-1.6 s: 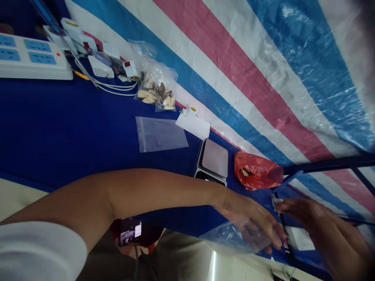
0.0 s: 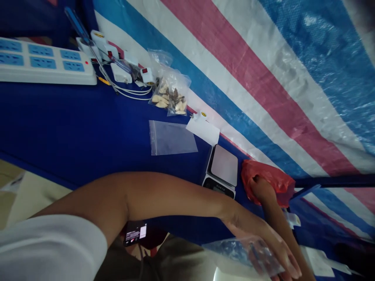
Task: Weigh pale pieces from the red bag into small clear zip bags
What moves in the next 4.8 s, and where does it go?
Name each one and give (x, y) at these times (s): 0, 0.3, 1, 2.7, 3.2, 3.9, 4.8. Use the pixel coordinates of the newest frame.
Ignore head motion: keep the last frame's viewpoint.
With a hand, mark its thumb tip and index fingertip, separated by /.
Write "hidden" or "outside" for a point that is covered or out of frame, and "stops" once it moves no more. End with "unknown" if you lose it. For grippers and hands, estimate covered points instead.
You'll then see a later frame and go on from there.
clear zip bag: (243, 254) (243, 251) (240, 247) (235, 237) (237, 242) (241, 243) (244, 243)
handful of pale dried slices: hidden hidden hidden hidden (299, 232) (286, 213) (284, 202)
left hand: (293, 273)/(297, 277) (293, 270)/(293, 269) (289, 265)/(289, 263) (280, 244)/(276, 238) (280, 257)/(279, 247) (278, 244)/(281, 248) (281, 248)/(284, 251)

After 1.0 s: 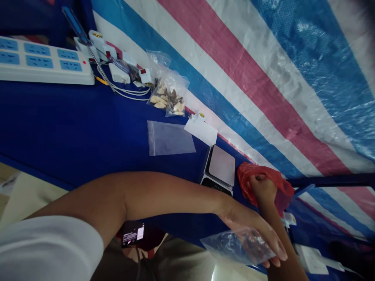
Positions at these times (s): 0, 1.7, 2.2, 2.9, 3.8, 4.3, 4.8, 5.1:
clear zip bag: (237, 246) (232, 236) (234, 241) (238, 242) (241, 242) (240, 242) (241, 238) (240, 237)
handful of pale dried slices: hidden hidden (294, 230) (281, 212) (280, 201) (282, 200) (289, 200) (291, 202)
left hand: (285, 262)/(284, 261) (275, 242)/(272, 237) (275, 255)/(275, 245) (274, 242)/(277, 247) (277, 246)/(280, 249) (277, 244)/(281, 245) (281, 238)/(282, 234) (280, 238)/(281, 235)

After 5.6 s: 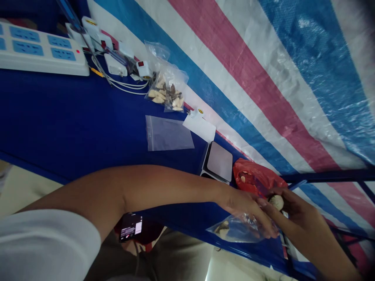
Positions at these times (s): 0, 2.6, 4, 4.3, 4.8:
clear zip bag: (237, 229) (238, 227) (248, 195) (237, 171) (226, 167)
handful of pale dried slices: (276, 202) (228, 224) (239, 196) (233, 182) (227, 167)
left hand: (278, 240)/(276, 235) (265, 233)/(277, 236) (282, 194)/(289, 190) (258, 193)/(283, 179) (211, 124)/(203, 128)
right hand: (260, 203)/(265, 200) (247, 177)/(248, 183) (268, 173)/(270, 175) unknown

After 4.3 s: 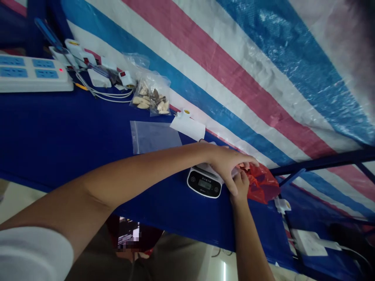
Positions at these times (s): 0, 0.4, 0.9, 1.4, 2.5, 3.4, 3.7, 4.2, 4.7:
clear zip bag: (226, 166) (215, 163) stops
handful of pale dried slices: (219, 175) (213, 162) stops
few dried slices: hidden (237, 169) (243, 175) (240, 178) (232, 191) (239, 200) (235, 197) (229, 193) (227, 182)
left hand: (241, 184)/(266, 167) (193, 122)/(186, 127) (191, 137)/(182, 141) (192, 138)/(182, 141) (202, 144)/(200, 145) (196, 135)/(193, 140) (196, 137)/(193, 141) (196, 137)/(193, 142) (198, 141)/(194, 145)

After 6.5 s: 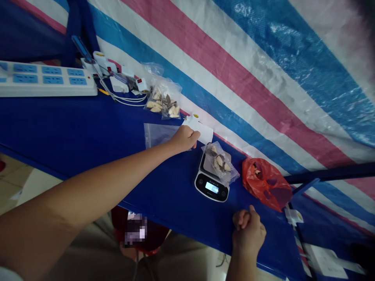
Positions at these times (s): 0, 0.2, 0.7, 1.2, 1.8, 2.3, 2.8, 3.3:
clear zip bag: (221, 163) (221, 163) (221, 163) (221, 163) (221, 163) (221, 163) (227, 157) (226, 163)
handful of pale dried slices: (220, 162) (220, 162) (220, 162) (220, 162) (220, 162) (220, 162) (222, 155) (210, 163)
left hand: (197, 134)/(195, 147) (199, 134)/(191, 145) (205, 133)/(198, 131) (206, 139)/(189, 140) (201, 136)/(189, 139) (201, 138)/(189, 139) stops
right hand: (250, 205)/(246, 227) (251, 204)/(240, 221) (250, 203)/(243, 206) (257, 202)/(258, 219) (253, 204)/(251, 222) (250, 199)/(244, 209) (248, 157)/(249, 155) (252, 149)/(249, 147)

